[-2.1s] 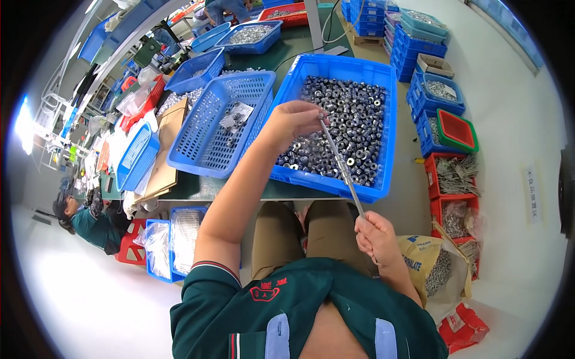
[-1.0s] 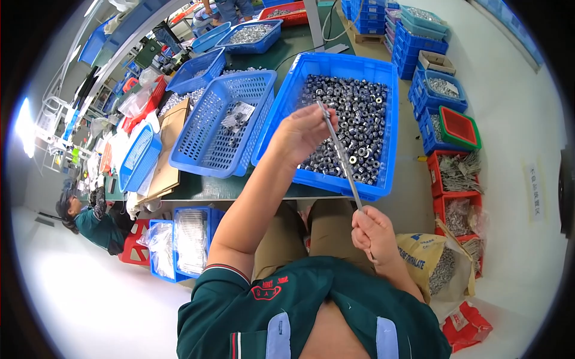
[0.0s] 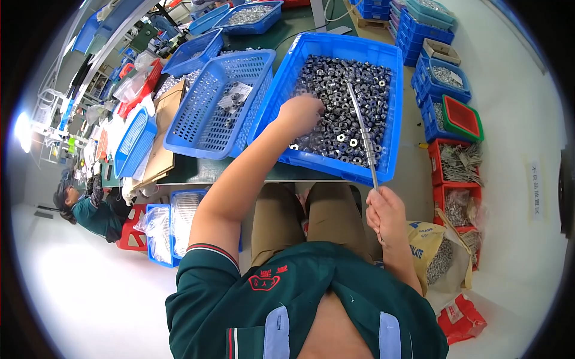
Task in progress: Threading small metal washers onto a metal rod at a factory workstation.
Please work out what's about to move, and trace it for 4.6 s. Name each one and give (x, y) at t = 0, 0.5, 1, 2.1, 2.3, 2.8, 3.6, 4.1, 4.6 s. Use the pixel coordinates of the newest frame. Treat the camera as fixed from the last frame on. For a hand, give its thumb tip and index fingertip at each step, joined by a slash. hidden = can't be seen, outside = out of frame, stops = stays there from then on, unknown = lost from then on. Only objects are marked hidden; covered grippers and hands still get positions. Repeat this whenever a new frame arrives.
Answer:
thin metal rod: (370, 156) (366, 157) (364, 158) (357, 156) (355, 158) (356, 153) (369, 155) (369, 157) (363, 159)
small metal washer: hidden hidden hidden (325, 90) (325, 90) (340, 101) hidden hidden hidden
left hand: (319, 116)/(321, 109) (318, 117)/(318, 112) (320, 116)/(319, 110) (321, 85)/(321, 85) (318, 83)/(320, 83) (336, 91)/(341, 91) (318, 107)/(322, 101) (317, 108)/(322, 105) (320, 85)/(326, 84)
right hand: (374, 192)/(370, 202) (371, 193)/(367, 203) (370, 194)/(367, 204) (366, 196)/(365, 206) (366, 197)/(364, 207) (358, 193)/(358, 203) (373, 191)/(369, 201) (373, 192)/(369, 202) (368, 196)/(367, 205)

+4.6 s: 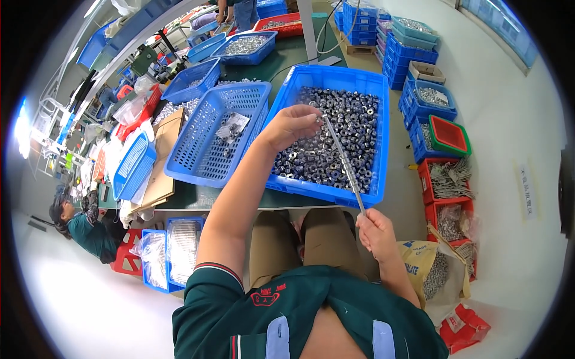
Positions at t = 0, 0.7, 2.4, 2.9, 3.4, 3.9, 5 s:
thin metal rod: (354, 183) (344, 184) (356, 184) (368, 178) (365, 182) (355, 188) (370, 180)
small metal washer: (322, 116) (315, 121) (338, 133) hidden hidden hidden hidden
left hand: (313, 115)/(318, 114) (310, 114)/(317, 119) (331, 127)/(336, 117) (331, 145)/(336, 137) (331, 142)/(332, 132) (321, 123)/(324, 119) (328, 143)/(334, 139)
right hand: (361, 217)/(360, 226) (354, 221)/(355, 229) (362, 218)/(360, 228) (372, 213)/(370, 223) (370, 217)/(369, 226) (367, 223)/(366, 233) (374, 218)/(372, 227)

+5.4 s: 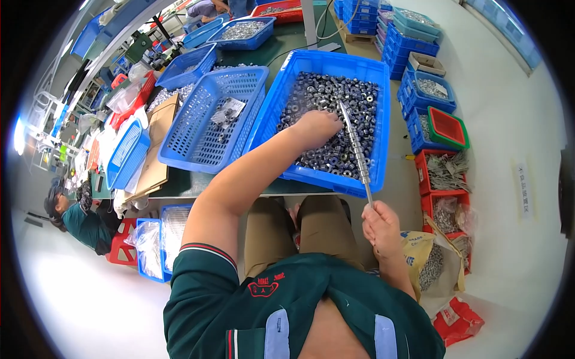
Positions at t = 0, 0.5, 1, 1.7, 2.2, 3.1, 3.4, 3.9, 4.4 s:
thin metal rod: (364, 171) (356, 174) (351, 173) (363, 159) hidden hidden (355, 166) (370, 171) (365, 174)
small metal washer: hidden hidden hidden hidden hidden (319, 106) (338, 114) hidden hidden
left hand: (326, 132)/(335, 128) (317, 96)/(326, 97) (320, 102)/(326, 106) (328, 95)/(337, 104) (326, 129)/(330, 121) (317, 104)/(324, 99) (337, 112)/(342, 103) (324, 124)/(330, 114) (321, 124)/(323, 116)
right hand: (368, 207)/(367, 217) (361, 210)/(362, 219) (358, 209)/(358, 218) (366, 194)/(363, 204) unknown

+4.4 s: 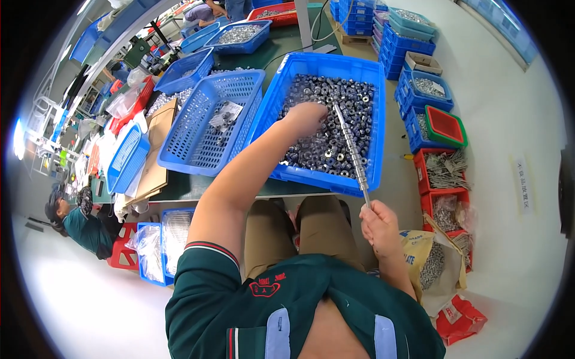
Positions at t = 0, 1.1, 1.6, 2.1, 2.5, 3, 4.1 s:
thin metal rod: (361, 174) (332, 166) (271, 129) (234, 135) (247, 148) (361, 153) (365, 168)
left hand: (318, 126)/(320, 118) (304, 107)/(310, 108) (258, 105)/(270, 116) (236, 114)/(236, 118) (235, 118)/(233, 124) (261, 81)/(256, 70) (334, 149)/(332, 144)
right hand: (365, 208)/(365, 217) (347, 204)/(345, 215) (274, 142)/(277, 153) (223, 129)/(225, 130) (235, 156)/(239, 163) (367, 196)/(358, 205) (368, 211)/(364, 219)

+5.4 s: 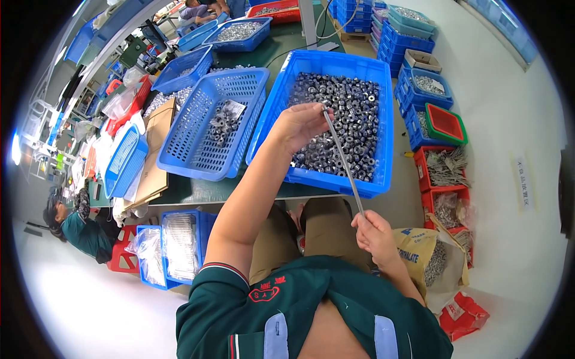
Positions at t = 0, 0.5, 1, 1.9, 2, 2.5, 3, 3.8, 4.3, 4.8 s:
thin metal rod: (350, 176) (353, 172) (374, 161) (353, 171) (351, 172) (358, 166) (369, 168) (362, 176) (344, 167) (341, 168)
small metal washer: (324, 107) (340, 129) (377, 175) (359, 190) (357, 191) (364, 183) (372, 183) (367, 192) (353, 191) (350, 191)
small metal washer: hidden hidden hidden (324, 103) (325, 104) (343, 122) (371, 178) (365, 187) (351, 185) (348, 185)
few small metal washers: hidden hidden hidden hidden hidden hidden hidden (321, 108) (315, 97) (311, 98)
left hand: (318, 106)/(323, 107) (338, 125)/(341, 115) (337, 148)/(342, 143) (316, 101)/(322, 104) (316, 103)/(321, 104) (339, 119)/(344, 121) (328, 146)/(326, 139) (316, 99)/(319, 106) (306, 96)/(315, 101) (302, 95)/(308, 94)
right hand: (361, 218)/(356, 226) (361, 213)/(354, 221) (379, 202)/(370, 209) unknown

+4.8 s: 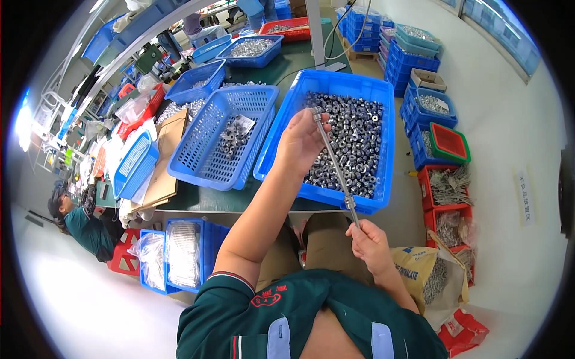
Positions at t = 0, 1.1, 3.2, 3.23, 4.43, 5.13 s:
thin metal rod: (343, 183) (343, 183) (348, 191) (349, 191) (363, 190) (362, 189)
small metal washer: (350, 206) (351, 205) (354, 206) (355, 206) (367, 204) (366, 201)
small metal washer: (349, 200) (349, 200) (353, 202) (353, 202) (365, 200) (364, 197)
few small metal washers: (316, 116) (314, 116) (329, 144) (332, 146) hidden hidden
left hand: (308, 113)/(314, 112) (302, 114)/(314, 114) (324, 127)/(334, 138) (326, 128)/(336, 139) (313, 186)/(323, 171) (307, 184)/(313, 179)
right hand: (355, 229)/(351, 235) (356, 229)/(352, 234) (357, 228)/(354, 234) (358, 227)/(354, 233) (369, 226)/(364, 233) unknown

